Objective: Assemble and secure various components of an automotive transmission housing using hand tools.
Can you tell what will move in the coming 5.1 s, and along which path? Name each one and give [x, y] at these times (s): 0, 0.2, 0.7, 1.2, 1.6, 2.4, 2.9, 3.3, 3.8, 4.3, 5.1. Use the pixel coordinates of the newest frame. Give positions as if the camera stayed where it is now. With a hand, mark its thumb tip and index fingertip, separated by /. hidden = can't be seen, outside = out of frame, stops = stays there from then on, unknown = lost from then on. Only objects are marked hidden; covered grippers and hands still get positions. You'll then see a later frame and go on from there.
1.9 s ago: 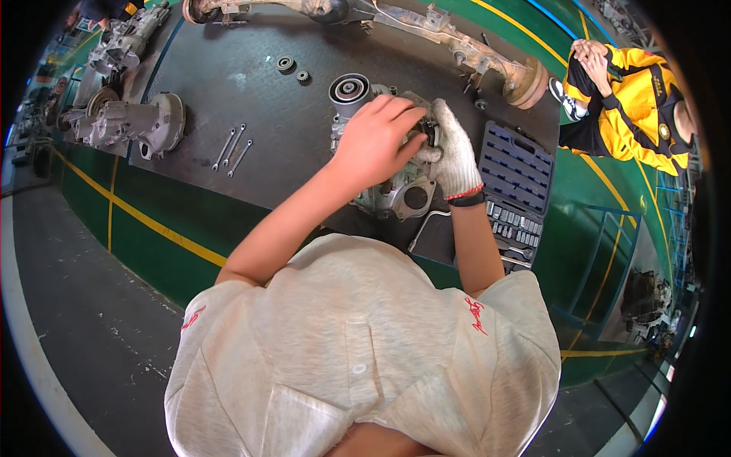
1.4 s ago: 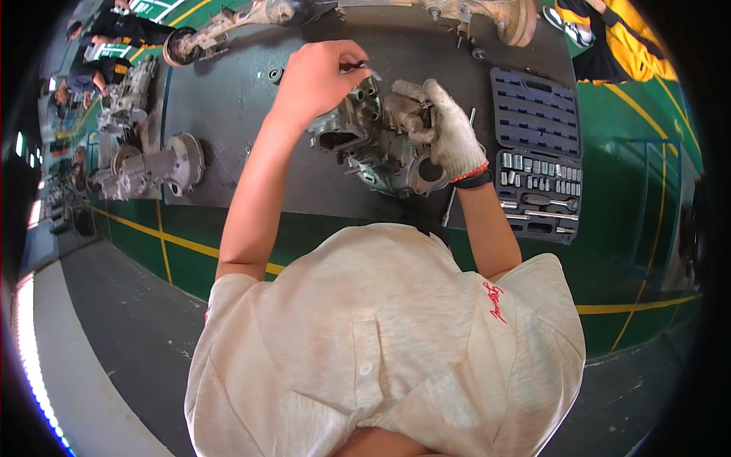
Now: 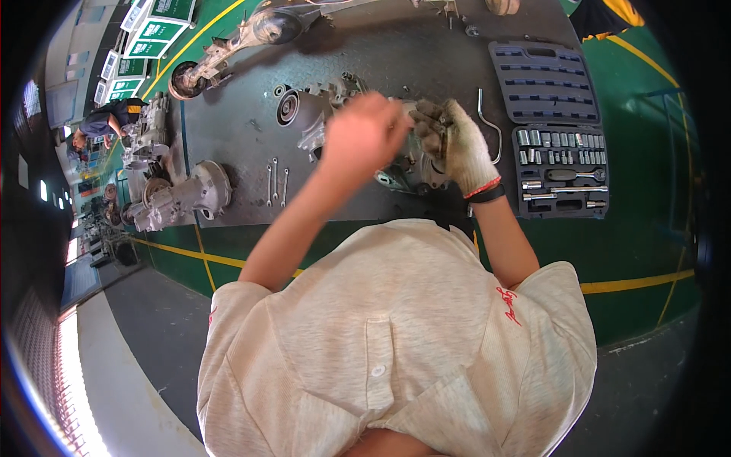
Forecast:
chrome crank speed handle wrench: [499, 144] [499, 144] [499, 144] [499, 144] [499, 144] [499, 144] [499, 144] [499, 144] [499, 144] [499, 144] [494, 122]
bunch of steel bolts: [441, 123] [430, 131] [384, 169] hidden hidden hidden hidden hidden hidden hidden [456, 95]
steel bolt: hidden hidden [414, 176] [339, 189] [320, 175] [338, 176] [342, 197] [387, 206] hidden hidden hidden
left hand: [400, 122]/[394, 106] [431, 170]/[428, 152] [407, 186]/[412, 166] [333, 191]/[345, 184] [312, 181]/[323, 170] [325, 187]/[336, 179] [329, 199]/[342, 189] [378, 212]/[387, 203] [436, 193]/[421, 184] [438, 183]/[435, 175] [427, 178]/[425, 171]
right hand: [448, 105]/[422, 108] [443, 111]/[416, 111] [420, 132]/[397, 133] [408, 133]/[398, 153] [420, 164]/[416, 164] [448, 181]/[442, 171] [432, 177]/[418, 157] [397, 188]/[391, 177] [436, 163]/[430, 157] [459, 88]/[463, 86] [490, 130]/[501, 121]

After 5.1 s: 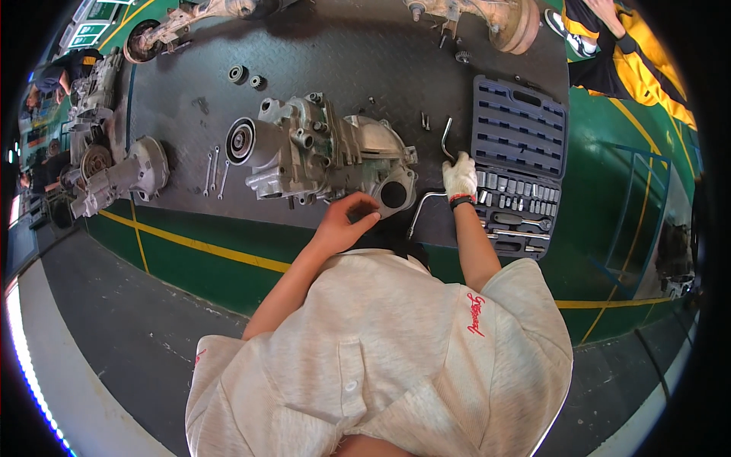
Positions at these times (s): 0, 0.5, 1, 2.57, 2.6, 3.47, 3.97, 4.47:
chrome crank speed handle wrench: [459, 175] [453, 176] [441, 274] [184, 166] [190, 150] [130, 119] [81, 245] [157, 163]
left hand: [376, 217]/[375, 208] [369, 225]/[368, 218] [344, 252]/[347, 243] [286, 111]/[263, 91] [286, 112]/[266, 83] [188, 6]/[194, 5] [207, 29]/[210, 55] outside
right hand: [448, 162]/[462, 154] [452, 159]/[456, 155] [508, 197]/[501, 218] [214, 73]/[129, 60] [190, 54]/[151, 59] unknown

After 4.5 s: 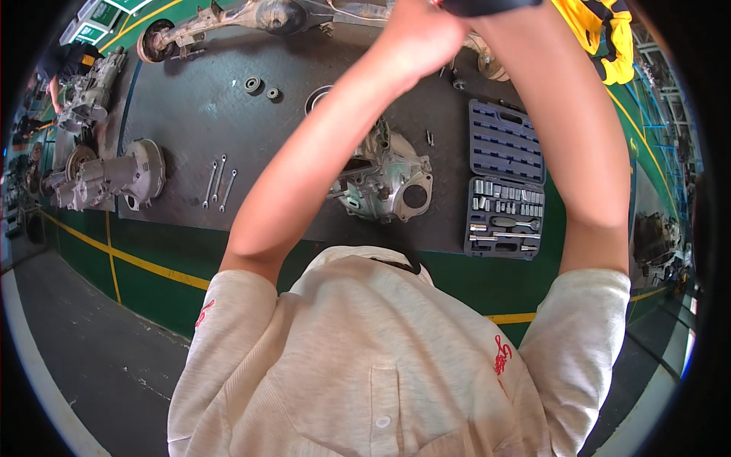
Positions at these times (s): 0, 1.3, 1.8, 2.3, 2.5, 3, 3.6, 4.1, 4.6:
chrome crank speed handle wrench: [425, 29] [313, 33] [292, 20] [313, 30] [324, 36] [359, 21] [338, 19] [383, 31] [426, 46]
left hand: [490, 3]/outside outside/[307, 11] [279, 2]/[269, 16] outside outside/[375, 0] outside outside [434, 7]/[427, 1] [493, 29]/[485, 11]

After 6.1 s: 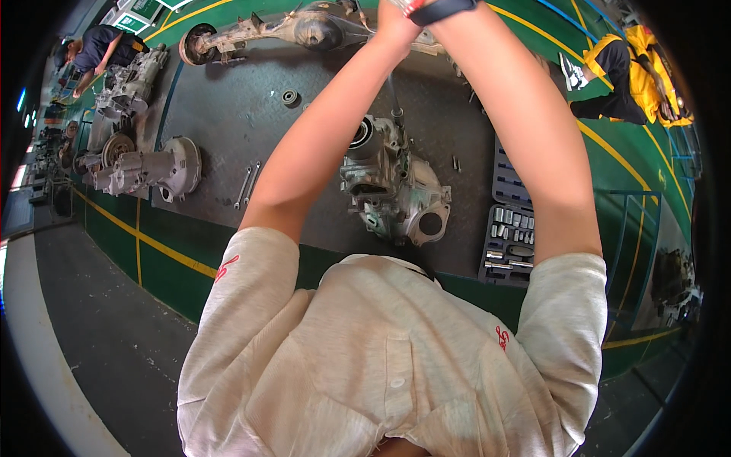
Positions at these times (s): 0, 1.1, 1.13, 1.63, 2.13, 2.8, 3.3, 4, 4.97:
chrome crank speed handle wrench: [391, 51] [429, 52] [404, 48] [445, 58] [418, 53] [391, 42] [382, 36] [382, 39] [372, 36]
left hand: outside [453, 52]/[443, 47] [440, 51]/[433, 49] [480, 59]/[470, 44] [466, 30]/outside [425, 28]/[422, 31] [416, 9]/[420, 7] [416, 24]/[414, 28] [394, 12]/[391, 26]

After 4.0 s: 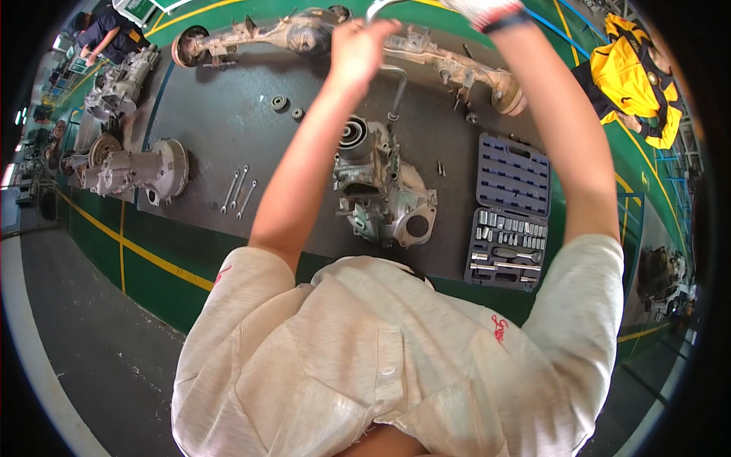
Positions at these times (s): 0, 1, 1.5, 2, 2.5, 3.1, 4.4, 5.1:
chrome crank speed handle wrench: [368, 43] [357, 42] [337, 41] [323, 37] [370, 64] [350, 52] [164, 224] [229, 116]
left hand: [399, 29]/[397, 33] [378, 18]/[375, 31] [359, 22]/[357, 27] [338, 8]/[338, 13] [378, 15]/[370, 11] [386, 36]/[375, 58] [147, 205]/[159, 235] [242, 61]/[262, 66]

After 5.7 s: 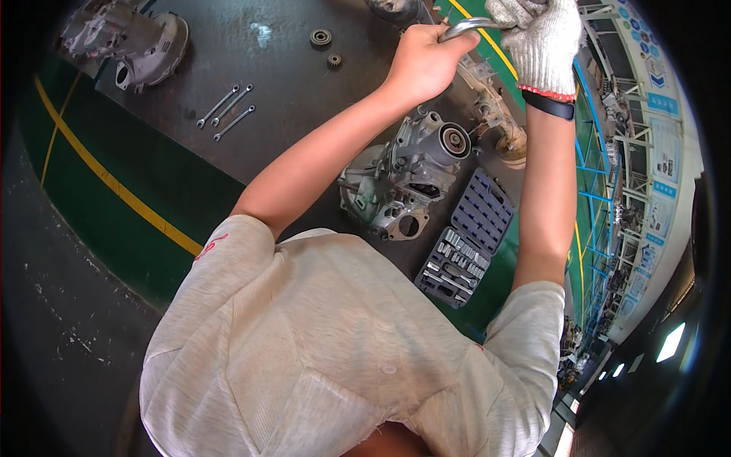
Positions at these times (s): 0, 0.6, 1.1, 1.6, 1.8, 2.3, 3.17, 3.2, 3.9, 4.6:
chrome crank speed handle wrench: [440, 55] [494, 31] [514, 119] [509, 123] [458, 35] [453, 42] [455, 39] [455, 46] [495, 90] [463, 59]
left hand: [476, 42]/[469, 53] [517, 41]/[504, 44] [537, 109]/[528, 77] [515, 117]/[508, 97] [477, 30]/[463, 26] [469, 38]/[456, 40] [477, 28]/[467, 25] [490, 48]/[482, 39] [447, 73]/[468, 70] [477, 51]/[465, 69]

